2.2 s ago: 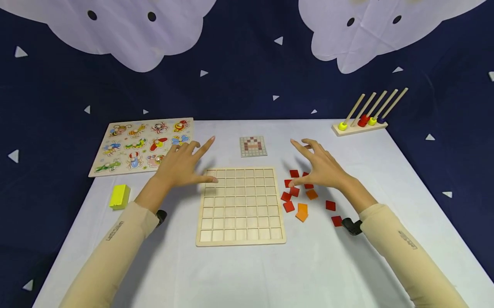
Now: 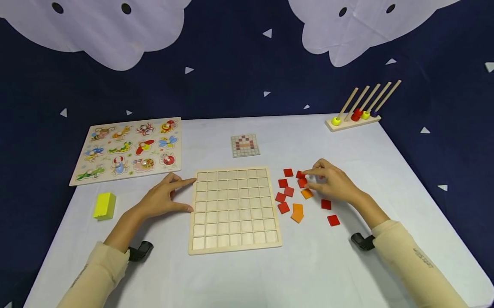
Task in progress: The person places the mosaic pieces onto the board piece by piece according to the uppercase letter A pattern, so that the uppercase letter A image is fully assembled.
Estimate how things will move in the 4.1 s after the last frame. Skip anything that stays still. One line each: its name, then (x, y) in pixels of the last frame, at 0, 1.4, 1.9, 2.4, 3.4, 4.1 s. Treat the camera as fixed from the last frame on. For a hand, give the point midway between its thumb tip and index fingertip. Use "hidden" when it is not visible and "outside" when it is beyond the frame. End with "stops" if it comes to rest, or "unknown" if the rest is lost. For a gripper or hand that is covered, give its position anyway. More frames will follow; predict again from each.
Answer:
red square mosaic tile: (302, 183) (300, 181) (283, 178) (264, 176) (239, 173) (232, 174)
right hand: (306, 182) (303, 184) (285, 181) (267, 177) (241, 175) (233, 174)

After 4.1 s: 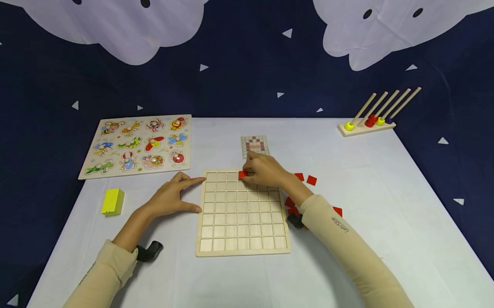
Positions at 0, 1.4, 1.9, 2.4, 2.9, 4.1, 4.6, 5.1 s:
red square mosaic tile: (312, 181) (312, 181) (312, 181) (312, 181) (312, 180) (287, 175) (265, 175) (248, 181)
right hand: (244, 176) (268, 173) (301, 178) (313, 183) (314, 183) (288, 177) (267, 178) (248, 183)

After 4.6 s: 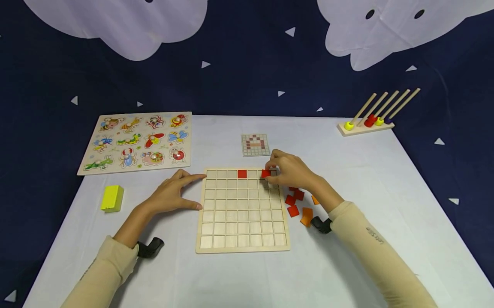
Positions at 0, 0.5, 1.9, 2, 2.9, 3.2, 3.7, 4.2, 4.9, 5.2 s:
red square mosaic tile: (266, 174) (249, 179) (231, 183) stops
right hand: (267, 176) (248, 182) (232, 185) (232, 185) (242, 183) (259, 180) (292, 186) (303, 198) stops

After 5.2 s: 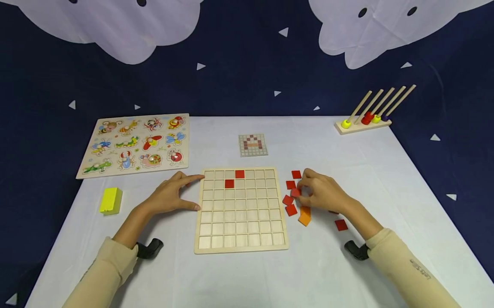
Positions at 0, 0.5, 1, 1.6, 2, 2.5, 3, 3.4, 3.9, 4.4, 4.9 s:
red square mosaic tile: (296, 193) (277, 189) (256, 187) (236, 190) (226, 192) (220, 192) stops
right hand: (299, 195) (280, 191) (260, 189) (240, 192) (230, 195) (222, 195) (222, 196) (222, 196) (242, 185) (284, 185) (294, 187)

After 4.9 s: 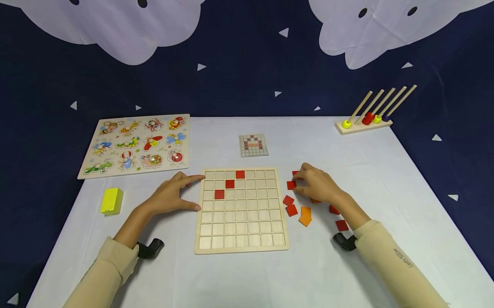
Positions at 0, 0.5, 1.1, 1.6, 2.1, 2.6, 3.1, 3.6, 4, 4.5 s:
red square mosaic tile: (291, 185) (291, 185) (270, 186) (246, 193) (227, 200) (220, 204) stops
right hand: (295, 187) (294, 188) (273, 189) (249, 195) (231, 203) (227, 207) (222, 208) (225, 204) (259, 197) (288, 209)

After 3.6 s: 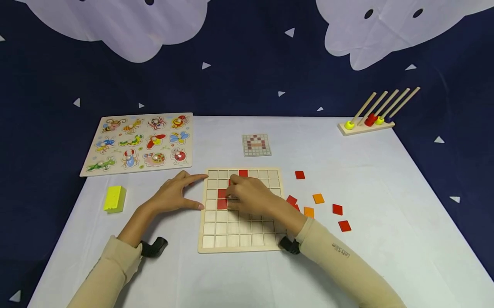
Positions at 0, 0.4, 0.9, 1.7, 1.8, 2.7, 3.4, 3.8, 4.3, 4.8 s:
red square mosaic tile: (296, 208) (296, 208) (296, 208) (296, 213) (296, 213) (268, 210) (245, 212) (233, 214) (224, 215) (221, 216)
right hand: (228, 204) (263, 197) (292, 209) (297, 216) (296, 216) (270, 213) (248, 216) (236, 218) (227, 219) (223, 219)

